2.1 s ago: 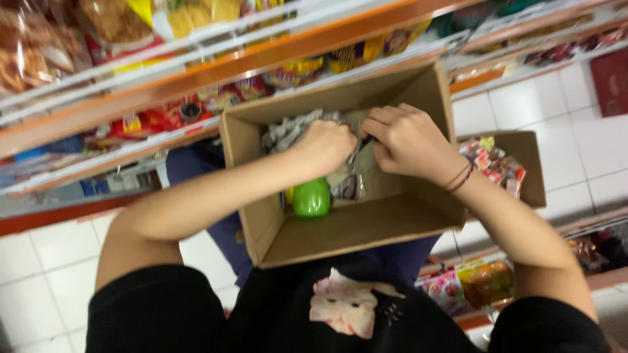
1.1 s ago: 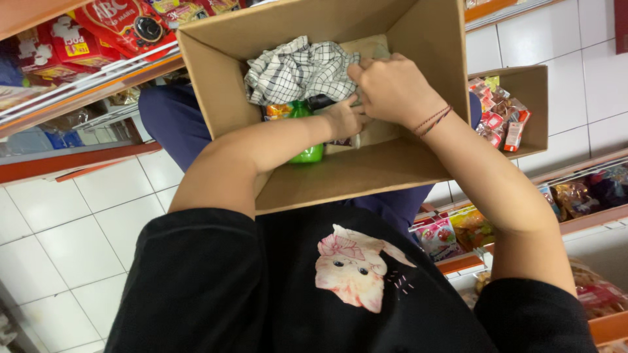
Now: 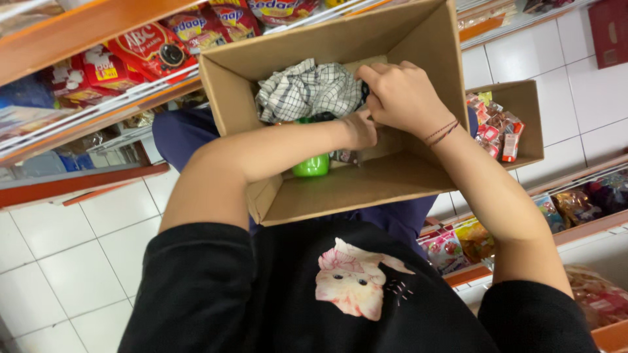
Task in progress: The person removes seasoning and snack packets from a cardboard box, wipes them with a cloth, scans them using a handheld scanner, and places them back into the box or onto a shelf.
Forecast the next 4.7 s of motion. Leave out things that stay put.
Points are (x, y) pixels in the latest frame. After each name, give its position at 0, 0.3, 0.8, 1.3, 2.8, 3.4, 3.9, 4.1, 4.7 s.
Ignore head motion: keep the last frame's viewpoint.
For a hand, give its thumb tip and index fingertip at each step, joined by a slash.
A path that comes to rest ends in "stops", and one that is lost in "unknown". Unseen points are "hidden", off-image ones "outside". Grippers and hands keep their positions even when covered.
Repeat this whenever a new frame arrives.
dark brown Safari chocolate sprinkles packet: (344, 154) (385, 145) (421, 51) outside outside outside hidden hidden hidden
black and white checkered cloth: (308, 91) (308, 91) (308, 91) (308, 91) (308, 91) (308, 91) (308, 91) (315, 78) (319, 83)
left hand: (364, 144)/(369, 141) (380, 138)/(378, 139) outside (415, 53)/outside outside outside (333, 50)/(319, 49) (311, 82)/(307, 76) (298, 87)/(296, 83)
right hand: (375, 96)/(365, 80) (400, 63)/(391, 55) (406, 78)/(410, 42) (439, 56)/outside outside outside (349, 45)/(362, 45) (327, 107)/(317, 71) (341, 103)/(339, 97)

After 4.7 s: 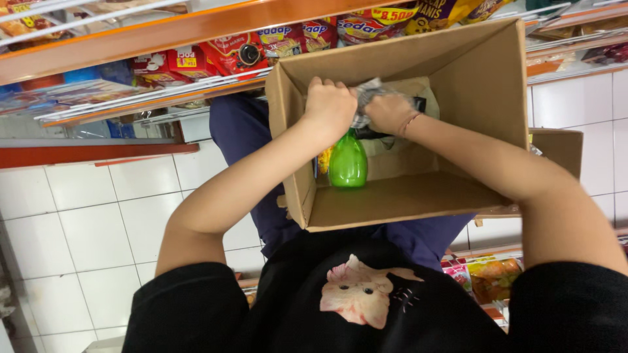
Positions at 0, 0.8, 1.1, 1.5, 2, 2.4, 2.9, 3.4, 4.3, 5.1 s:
blue and white Kobe Bakwan Kress packet: hidden (357, 118) (343, 120) (339, 131) (379, 94) (418, 72) (479, 55) (467, 48) (518, 39) (442, 63)
black and white checkered cloth: (365, 103) (404, 144) (403, 167) (403, 167) (403, 167) (403, 167) (410, 156) (390, 176) (384, 172) (384, 172)
beige wiping cloth: (407, 123) hidden hidden hidden hidden hidden hidden hidden (444, 130) (514, 39)
left hand: (343, 103)/(342, 99) (352, 111)/(351, 110) (342, 117)/(340, 119) (348, 127)/(347, 120) (372, 98)/(365, 93) (406, 41)/(405, 34) (421, 105)/(423, 116) (401, 176)/(409, 172) (435, 131)/(440, 126) (454, 99)/(518, 68)
right hand: (378, 123)/(377, 117) (390, 168)/(389, 162) (394, 136)/(391, 130) (392, 128)/(378, 107) (406, 80)/(403, 59) (413, 84)/(413, 59) (510, 36)/(489, 39) (508, 26)/(479, 33) (565, 31)/(537, 27) (478, 71)/(453, 40)

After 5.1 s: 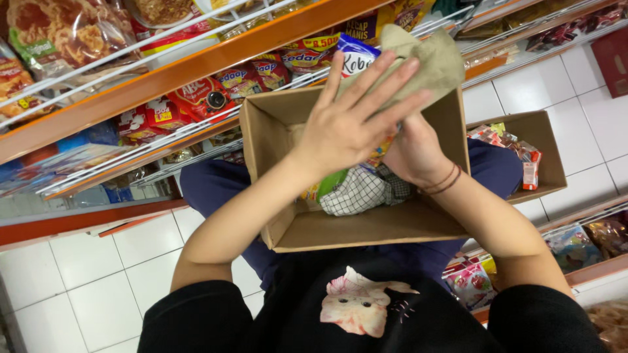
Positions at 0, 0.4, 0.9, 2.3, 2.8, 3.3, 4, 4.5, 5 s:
blue and white Kobe Bakwan Kress packet: (371, 93) (367, 117) (353, 125) (339, 138) (338, 140) (370, 109) (417, 129) (364, 187) (374, 183)
black and white checkered cloth: (361, 191) (361, 191) (361, 191) (361, 191) (361, 191) (357, 188) (357, 169) (398, 77) (417, 110)
beige wiping cloth: (414, 67) (318, 73) (234, 145) (238, 151) (257, 152) (260, 162) stops
left hand: (383, 123)/(422, 90) (302, 61)/(285, 26) (224, 126)/(201, 109) (265, 170)/(237, 152) (269, 151)/(255, 147) (336, 164)/(327, 139) (358, 157)/(365, 133) (439, 94)/(447, 95) (441, 127)/(464, 130)
right hand: (401, 95)/(376, 73) (386, 94)/(358, 90) (373, 108)/(349, 105) (355, 113)/(332, 118) (353, 117)/(329, 122) (394, 89)/(369, 82) (460, 118)/(433, 109) (378, 182)/(363, 184) (387, 179)/(369, 180)

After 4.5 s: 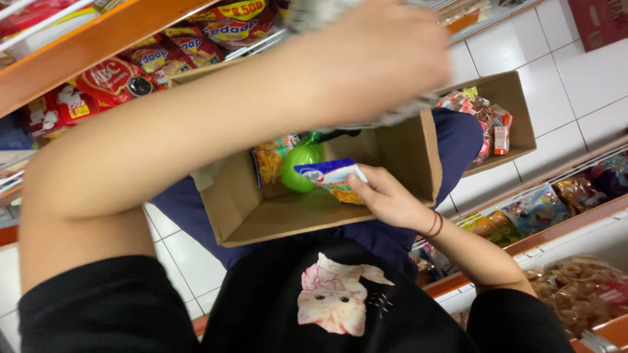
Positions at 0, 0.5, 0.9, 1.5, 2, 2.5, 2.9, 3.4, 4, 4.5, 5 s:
blue and white Kobe Bakwan Kress packet: (337, 181) (347, 178) (359, 174) (297, 154) (286, 135) (294, 140) (297, 121) (321, 106) (315, 100) (319, 128) (307, 113)
black and white checkered cloth: (368, 59) (396, 89) (419, 104) (417, 109) stops
beige wiping cloth: (204, 176) (204, 176) (204, 176) (214, 145) (202, 148) (227, 146) (270, 147) (281, 170) (253, 139) (289, 144) (284, 130)
left hand: (411, 83)/(420, 83) (420, 111)/(444, 113) (404, 105)/(443, 76) (236, 150)/(179, 125) (222, 152)/(219, 140) (296, 179)/(252, 131) (319, 183)/(299, 137) (300, 206)/(310, 173) (293, 171)/(276, 139) (324, 189)/(314, 145) (323, 181)/(324, 140)
right hand: (351, 177)/(336, 177) (359, 173)/(342, 174) (376, 157)/(355, 161) (314, 134)/(292, 135) (304, 119)/(284, 112) (308, 138)/(266, 124) (331, 122)/(286, 107) (372, 94)/(310, 75) (320, 127)/(317, 63) (333, 116)/(300, 100) (343, 98)/(290, 99)

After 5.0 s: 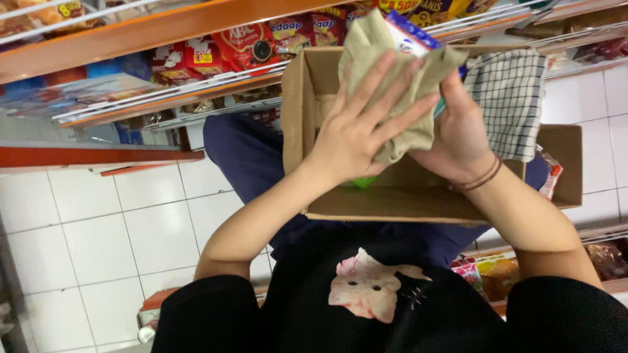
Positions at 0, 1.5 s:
blue and white Kobe Bakwan Kress packet: (412, 78) (562, 135)
beige wiping cloth: (392, 86) (304, 94)
left hand: (403, 149)/(430, 103) (453, 85)/(479, 59)
right hand: (455, 68)/(398, 62) (620, 136)/(590, 104)

